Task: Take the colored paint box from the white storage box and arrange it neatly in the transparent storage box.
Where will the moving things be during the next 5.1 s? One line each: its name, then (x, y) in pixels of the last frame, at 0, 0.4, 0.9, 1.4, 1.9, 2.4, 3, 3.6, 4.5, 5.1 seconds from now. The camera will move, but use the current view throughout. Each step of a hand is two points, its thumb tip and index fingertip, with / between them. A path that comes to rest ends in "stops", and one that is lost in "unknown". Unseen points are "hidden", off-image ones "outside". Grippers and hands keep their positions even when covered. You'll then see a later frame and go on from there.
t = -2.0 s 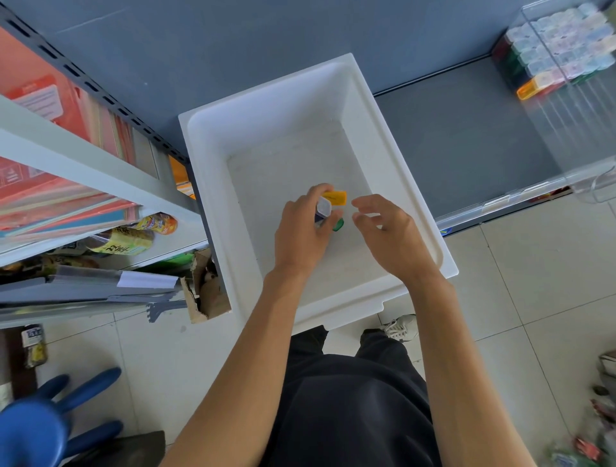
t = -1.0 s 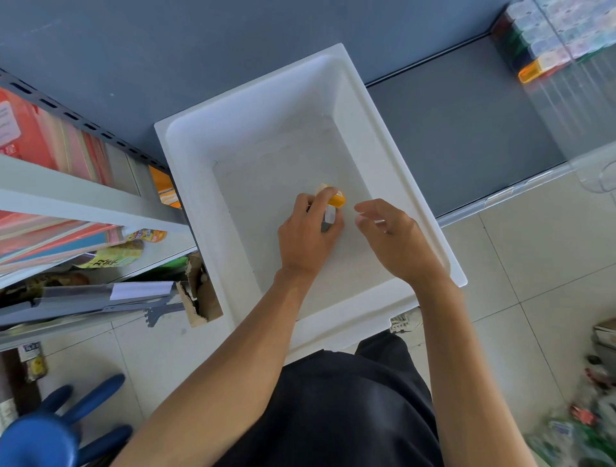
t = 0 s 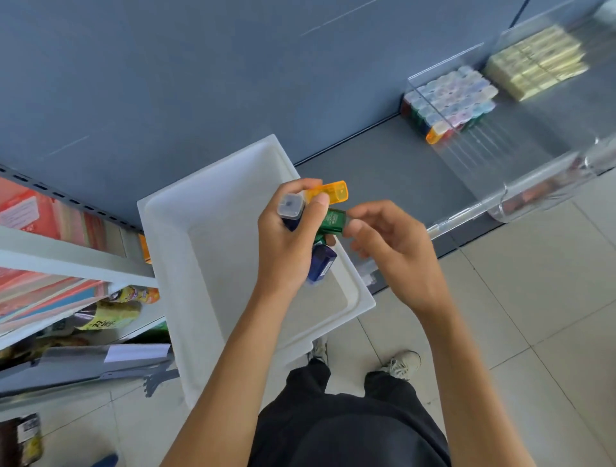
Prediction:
orange paint box: (328, 194) (476, 214) (569, 169) (571, 128) (530, 97) (518, 95) (507, 105) (491, 115) (499, 104) (502, 103)
green paint box: (332, 221) (522, 250) (614, 186) (591, 111) (547, 103) (513, 87) (493, 87) (485, 92) (505, 89) (506, 94)
dark blue paint box: (321, 263) (503, 295) (592, 221) (589, 143) (568, 130) (527, 113) (504, 113) (497, 116) (515, 117) (499, 127)
dark blue paint box: (291, 210) (479, 232) (576, 167) (558, 103) (525, 106) (487, 91) (467, 91) (460, 95) (480, 93) (472, 111)
green paint box: (320, 240) (506, 269) (552, 184) (584, 124) (553, 115) (514, 99) (493, 98) (486, 102) (505, 102) (489, 112)
left hand: (321, 194)/(320, 189) (518, 224)/(522, 215) (612, 160)/outside (585, 91)/(584, 90) (537, 89)/(536, 93) (502, 76)/(502, 79) (484, 74)/(479, 81) (477, 77)/(469, 85) (498, 74)/(492, 86) (475, 93)/(479, 91)
right hand: (350, 222)/(347, 220) (562, 227)/(542, 232) outside outside/(609, 90) (582, 64)/(574, 72) (550, 76)/(549, 66) (521, 88)/(524, 76) (512, 99)/(509, 85) (532, 79)/(521, 75) (517, 92)/(499, 74)

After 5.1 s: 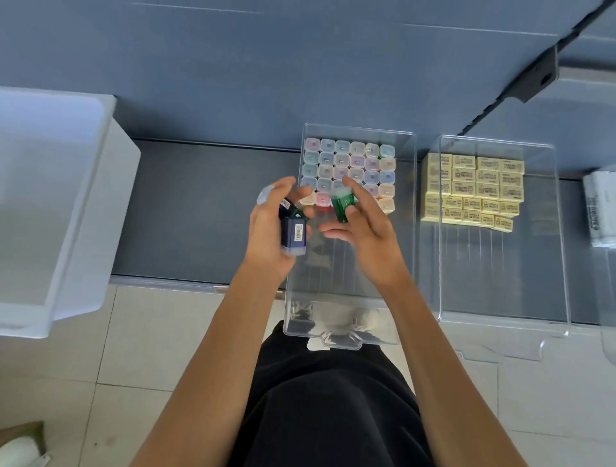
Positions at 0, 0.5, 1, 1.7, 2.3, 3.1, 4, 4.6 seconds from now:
green paint box: (343, 203) (315, 208) (305, 206) stops
dark blue paint box: (294, 235) (264, 227) (264, 216) (272, 228) (306, 234) (318, 210) (317, 217) (320, 217)
dark blue paint box: (276, 201) (253, 193) (249, 186) (253, 196) (267, 205) (242, 185) (241, 193) (241, 202)
green paint box: (295, 213) (269, 204) (261, 197) (267, 208) (291, 221) (263, 208) (261, 215) (262, 224)
left hand: (295, 183)/(298, 184) (258, 174)/(273, 177) (252, 170)/(264, 172) (257, 177)/(267, 181) (267, 182)/(285, 190) (239, 164)/(256, 186) (239, 174)/(256, 194) (241, 184)/(256, 203)
right hand: (350, 208)/(346, 177) (313, 220)/(318, 199) (309, 219)/(310, 202) (317, 219)/(312, 205) (299, 240)/(310, 222) (327, 212)/(331, 203) (313, 223)/(330, 216) (321, 227)/(330, 216)

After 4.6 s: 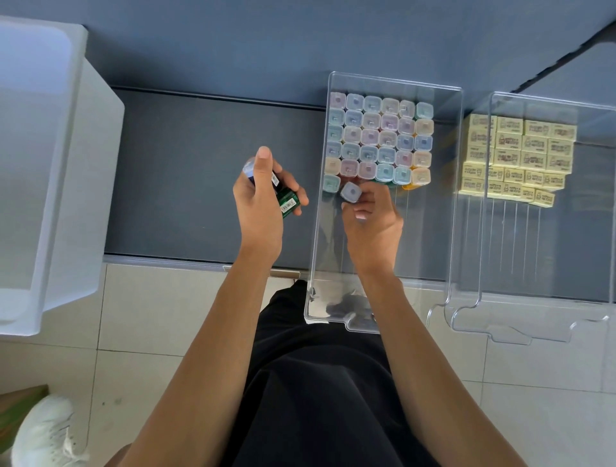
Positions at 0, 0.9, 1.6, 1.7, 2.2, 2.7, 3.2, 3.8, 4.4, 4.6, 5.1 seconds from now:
dark blue paint box: (264, 174) (261, 182) (376, 201) (381, 207) (382, 204) (366, 186) stops
green paint box: (287, 201) (284, 208) (361, 244) (355, 236) (325, 196) (319, 191) (326, 173) (373, 204) (395, 189) (404, 186) (383, 189)
left hand: (262, 151)/(280, 176) (258, 158)/(279, 184) (384, 204)/(381, 193) (383, 215)/(384, 196) (331, 210)/(349, 193) (319, 174)/(336, 174) (340, 182)/(344, 174) (385, 192)/(388, 204) (373, 184)/(385, 168) (344, 189)/(352, 162) (335, 201)/(345, 165)
right hand: (348, 203)/(359, 191) (335, 196)/(353, 188) (396, 203)/(391, 194) (387, 204)/(389, 195) (377, 205)/(395, 197) (364, 194)/(377, 186) (385, 203)/(384, 198) (376, 207)/(387, 201) (410, 190)/(412, 178) (404, 190)/(419, 174) (380, 197)/(391, 188)

